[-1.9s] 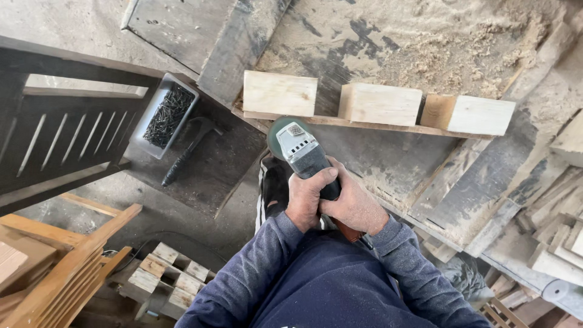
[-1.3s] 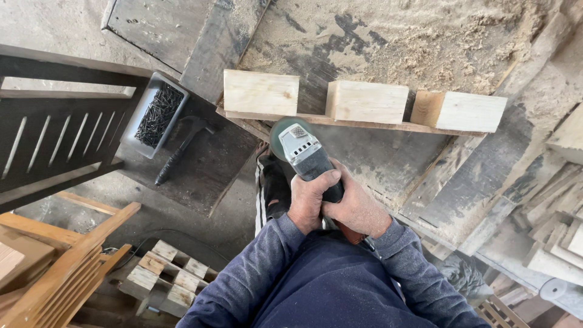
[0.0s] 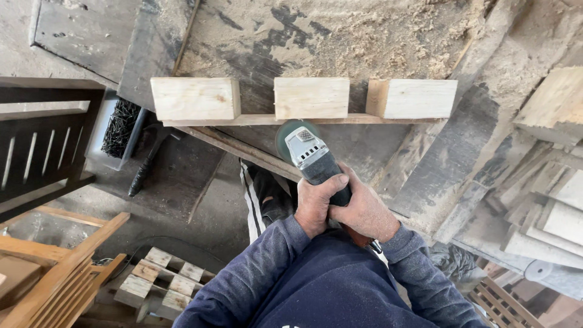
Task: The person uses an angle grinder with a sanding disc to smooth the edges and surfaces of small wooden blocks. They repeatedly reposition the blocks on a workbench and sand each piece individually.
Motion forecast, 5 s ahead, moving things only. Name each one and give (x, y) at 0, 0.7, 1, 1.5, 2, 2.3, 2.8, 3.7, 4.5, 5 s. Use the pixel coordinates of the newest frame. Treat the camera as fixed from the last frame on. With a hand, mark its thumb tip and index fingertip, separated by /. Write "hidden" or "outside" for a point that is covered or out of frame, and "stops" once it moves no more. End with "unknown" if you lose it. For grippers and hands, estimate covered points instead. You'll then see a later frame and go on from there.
red and black angle grinder: (322, 173) (353, 175) (362, 175) (380, 172) (399, 178) (413, 180) (436, 183) (474, 176) (429, 160) (423, 174)
wooden slat with three blocks attached: (311, 101) (311, 101) (311, 101) (311, 101) (311, 101) (311, 101) (311, 101) (311, 101) (305, 50) (310, 61)
left hand: (343, 179)/(340, 171) (374, 183)/(371, 177) (382, 184)/(378, 174) (402, 182)/(399, 175) (421, 190)/(414, 181) (436, 192)/(428, 181) (460, 197)/(453, 188) (398, 228)/(424, 196) (326, 67)/(312, 37) (321, 76)/(349, 17)
right hand: (330, 211)/(335, 162) (356, 212)/(367, 165) (363, 213)/(374, 165) (375, 210)/(394, 164) (393, 213)/(409, 170) (407, 215)/(422, 173) (430, 214)/(444, 177) (458, 191)/(433, 178) (417, 173)/(393, 154) (410, 181)/(393, 162)

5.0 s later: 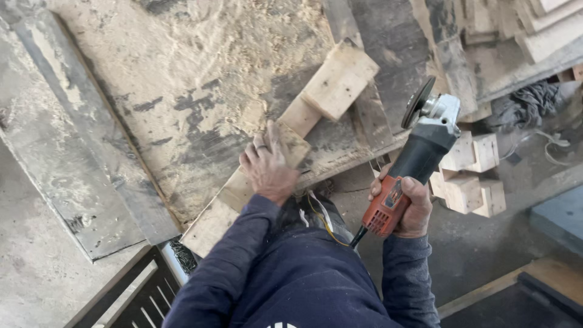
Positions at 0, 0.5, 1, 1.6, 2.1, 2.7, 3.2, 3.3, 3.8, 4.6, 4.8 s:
red and black angle grinder: (414, 163) (429, 168) (418, 176) (420, 167) (421, 170) (414, 195) (422, 196) (426, 200) (419, 194) (371, 205) (370, 201)
wooden slat with three blocks attached: (273, 159) (250, 102) (257, 78) (241, 67) (248, 79) (270, 107) (270, 107) (270, 107) (270, 107) (273, 67) (275, 62)
left hand: (290, 155)/(268, 116) (272, 128)/(271, 71) (265, 128)/(283, 62) (291, 147)/(327, 116) (313, 183)/(334, 121) (371, 248)/(363, 218) (383, 245)/(385, 208) (379, 242)/(406, 225) (383, 241)/(401, 236) (376, 100)/(352, 107) (373, 98)/(352, 109)
right hand: (407, 182)/(388, 171) (419, 189)/(404, 172) (409, 192)/(391, 184) (412, 183)/(398, 172) (412, 182)/(399, 170) (410, 202)/(398, 190) (418, 198)/(399, 189) (419, 200)/(401, 189) (411, 192)/(395, 190) (371, 208)/(364, 195) (369, 203)/(362, 194)

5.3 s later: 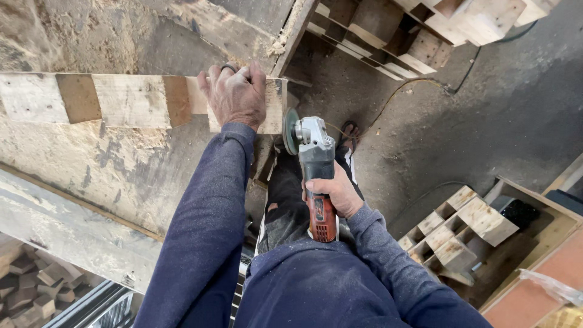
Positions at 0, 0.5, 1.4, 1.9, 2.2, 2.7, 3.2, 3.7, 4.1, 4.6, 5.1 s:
red and black angle grinder: (317, 175) (316, 179) (321, 163) (321, 155) (323, 155) (318, 148) (317, 152) (322, 146) (320, 145) (321, 144) (322, 151)
left hand: (257, 64)/(254, 84) (258, 63)/(255, 84) (257, 68)/(254, 85) (256, 72)/(254, 91) (258, 70)/(257, 89) (255, 72)/(253, 92) (255, 74)/(253, 93) (260, 72)/(258, 90) (258, 73)/(255, 91) (258, 75)/(254, 91) (259, 77)/(257, 93)
right hand: (311, 185)/(310, 169) (308, 187)/(310, 172) (313, 164)/(314, 158) (315, 156)/(314, 150) (318, 157)/(315, 153) (314, 152)/(313, 148) (312, 161)/(311, 152) (314, 155)/(316, 144) (313, 153)/(314, 141) (314, 150)/(315, 141) (315, 157)/(313, 145)

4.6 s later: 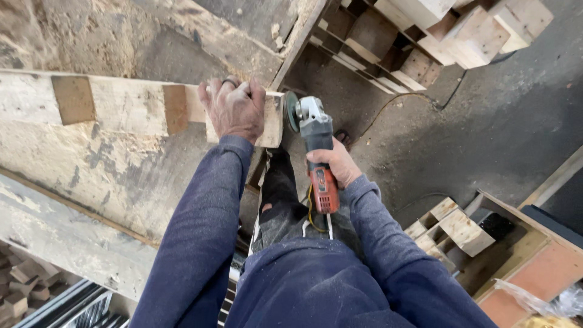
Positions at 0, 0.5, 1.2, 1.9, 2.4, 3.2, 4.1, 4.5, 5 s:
red and black angle grinder: (319, 152) (319, 160) (315, 170) (315, 171) (320, 163) (321, 158) (319, 161) (314, 147) (312, 148)
wooden slat with three blocks attached: (131, 107) (135, 105) (130, 103) (131, 103) (133, 100) stops
right hand: (311, 158)/(313, 149) (311, 166)/(311, 153) (305, 175)/(309, 160) (307, 178)/(310, 165) (312, 168)/(314, 157) (315, 160)/(314, 156) (311, 164)/(312, 156) (306, 155)/(310, 145) (305, 151)/(307, 141)

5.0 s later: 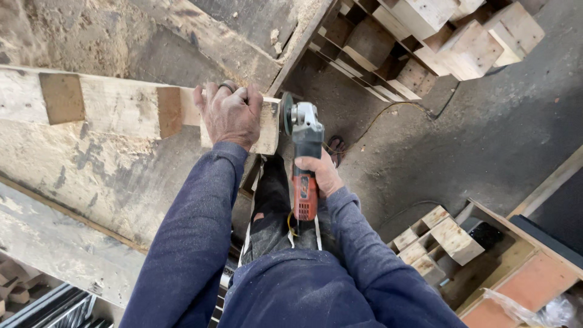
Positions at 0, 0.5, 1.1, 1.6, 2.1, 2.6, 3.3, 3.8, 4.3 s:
red and black angle grinder: (307, 158) (309, 175) (313, 171) (314, 171) (320, 182) (308, 191) (313, 186) stops
wooden slat with three blocks attached: (122, 107) (127, 107) (132, 110) (133, 112) (127, 101) (124, 104) (127, 104) (123, 101) (121, 108)
right hand: (300, 161)/(301, 150) (301, 181)/(303, 168) (304, 173)/(305, 160) (304, 168)/(303, 151) (311, 192)/(313, 179) (299, 198)/(300, 184) (306, 191)/(305, 178) stops

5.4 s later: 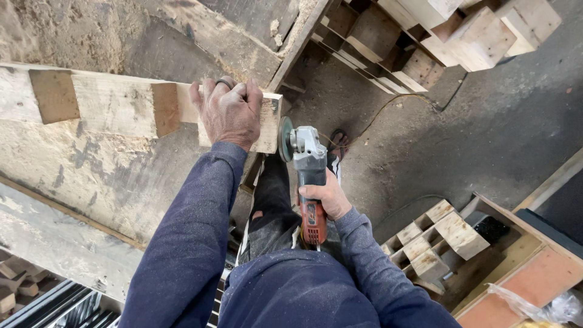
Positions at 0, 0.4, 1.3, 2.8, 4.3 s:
red and black angle grinder: (312, 183) (314, 183) (311, 164) (314, 187) (309, 182)
wooden slat with three blocks attached: (116, 104) (119, 106) (115, 105) (125, 113) (126, 98)
right hand: (302, 190)/(304, 172) (307, 187)/(307, 174) (306, 171)/(302, 168) (305, 194)/(307, 172) (303, 190)/(305, 176)

